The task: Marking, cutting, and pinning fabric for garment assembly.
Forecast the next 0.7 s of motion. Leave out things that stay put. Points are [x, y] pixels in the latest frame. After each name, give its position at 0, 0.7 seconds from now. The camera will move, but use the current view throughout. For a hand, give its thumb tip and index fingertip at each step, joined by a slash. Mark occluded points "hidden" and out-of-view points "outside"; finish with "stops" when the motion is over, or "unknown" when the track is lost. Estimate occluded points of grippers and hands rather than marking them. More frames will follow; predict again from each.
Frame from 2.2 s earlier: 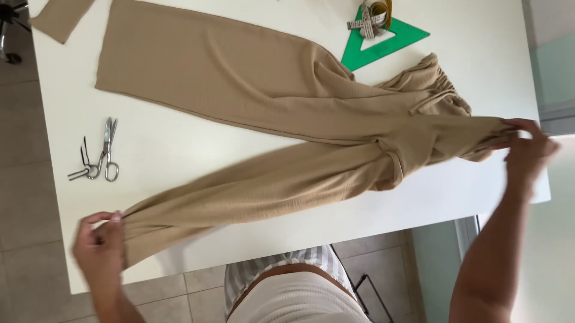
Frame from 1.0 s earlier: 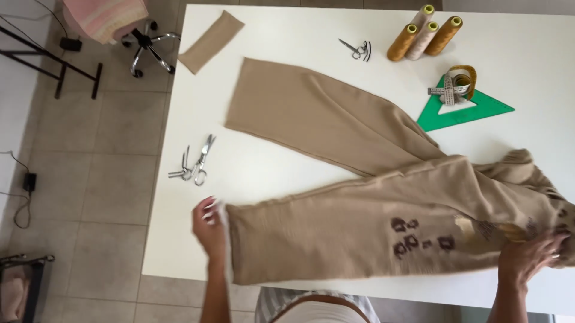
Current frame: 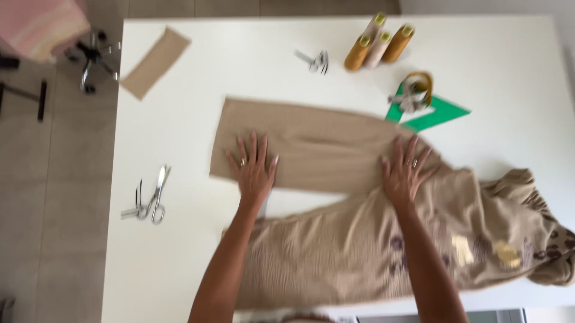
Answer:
left hand: [278, 156]/[266, 134] [241, 230]/[231, 226]
right hand: [383, 158]/[399, 138] [416, 220]/[433, 202]

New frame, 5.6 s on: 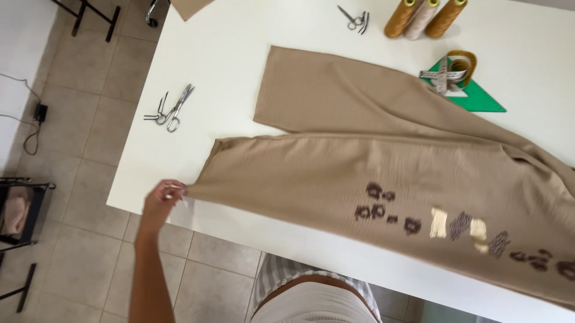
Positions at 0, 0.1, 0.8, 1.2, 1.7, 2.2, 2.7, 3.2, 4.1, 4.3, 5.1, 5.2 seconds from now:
beige printed trousers: [413, 157] [411, 165] [402, 178] [398, 179] [391, 181] [395, 179] [392, 175] [395, 178] [404, 180] [399, 178] [385, 173] [386, 171]
left hand: [183, 195]/[182, 185] [186, 201]/[185, 190] [222, 182]/[218, 175] [227, 162]/[219, 162] [212, 155]/[206, 148] [216, 193]/[214, 177] [206, 208]/[195, 202] [195, 214]/[190, 217] [234, 172]/[216, 153] [240, 170]/[226, 150] [200, 218]/[181, 203] [188, 222]/[175, 213]

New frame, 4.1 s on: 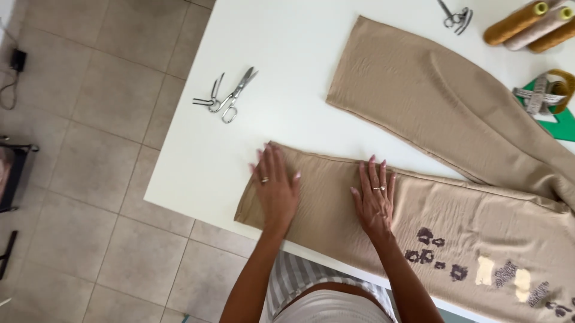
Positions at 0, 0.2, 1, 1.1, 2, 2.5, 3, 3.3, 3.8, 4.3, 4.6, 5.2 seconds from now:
beige printed trousers: [467, 196] [461, 193] [457, 189] [458, 187] [460, 191] [465, 194] [453, 190] stops
beige fabric strip: outside outside outside outside outside outside outside outside outside outside outside [272, 161]
left hand: [300, 174]/[282, 151] [310, 174]/[296, 150] [259, 223]/[238, 205] [244, 226]/[230, 215] [271, 206]/[267, 187] [299, 176]/[295, 152] [298, 182]/[289, 157] [290, 82]/[288, 53] [301, 14]/outside outside outside [292, 118]/[300, 112]
right hand: [351, 188]/[360, 164] [340, 189]/[347, 164] [269, 185]/[267, 156] [269, 184]/[266, 157] [266, 182]/[266, 155] [320, 189]/[331, 164] [331, 207]/[345, 182] [347, 200]/[364, 174] [307, 115]/[324, 89] [263, 49]/[270, 19] [293, 30]/outside [273, 198]/[276, 193]

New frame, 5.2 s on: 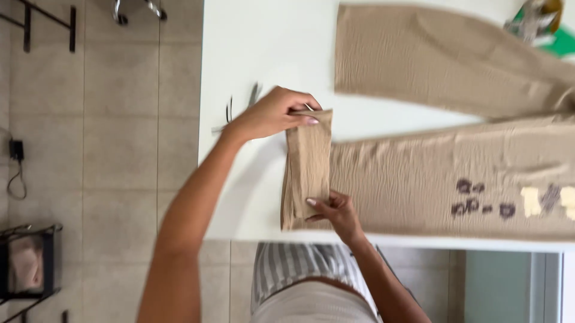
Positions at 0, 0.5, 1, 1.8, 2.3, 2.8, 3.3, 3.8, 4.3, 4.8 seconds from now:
beige fabric strip: [309, 169] [304, 189] [301, 182] [300, 182] [302, 181] [303, 177] [307, 179] [309, 176] [313, 173] [307, 172]
left hand: [314, 123]/[319, 115] [307, 159]/[309, 149] [301, 154]/[305, 146] [299, 151]/[303, 144] [299, 151]/[303, 144] [308, 175]/[322, 164] [305, 155]/[306, 147] [306, 157]/[303, 146] [312, 153]/[312, 149] [302, 149]/[307, 141]
right hand: [311, 202]/[311, 197] [295, 228]/[297, 226] [296, 230]/[298, 232] [304, 228]/[307, 232] [304, 227]/[312, 230] [272, 218]/[284, 194] [284, 217]/[296, 191] [271, 212]/[280, 183] [272, 212]/[286, 183] [271, 210]/[285, 180]

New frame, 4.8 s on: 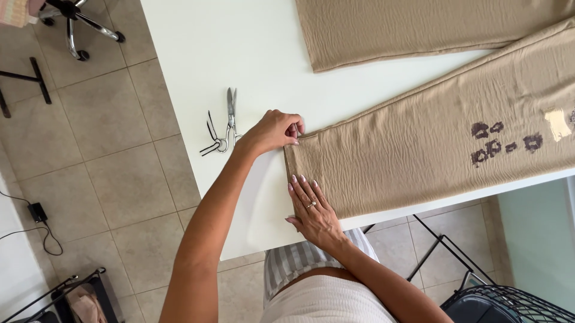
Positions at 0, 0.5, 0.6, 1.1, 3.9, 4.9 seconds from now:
left hand: [297, 145]/[300, 135] [304, 141]/[306, 132] [317, 167]/[322, 157] [318, 174]/[329, 154] outside outside
right hand: [283, 219]/[288, 186] [310, 206]/[306, 188] [320, 212]/[315, 199] [303, 227]/[295, 213] unknown

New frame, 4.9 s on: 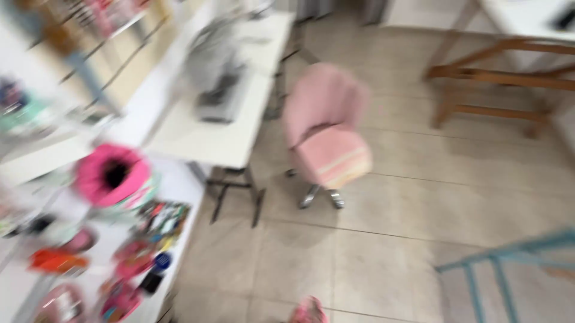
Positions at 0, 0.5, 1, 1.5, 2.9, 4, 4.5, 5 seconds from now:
pink heart-shaped pin box: [309, 311] outside outside outside outside outside outside outside
left hand: [288, 298]/[285, 285] outside outside outside outside outside outside outside

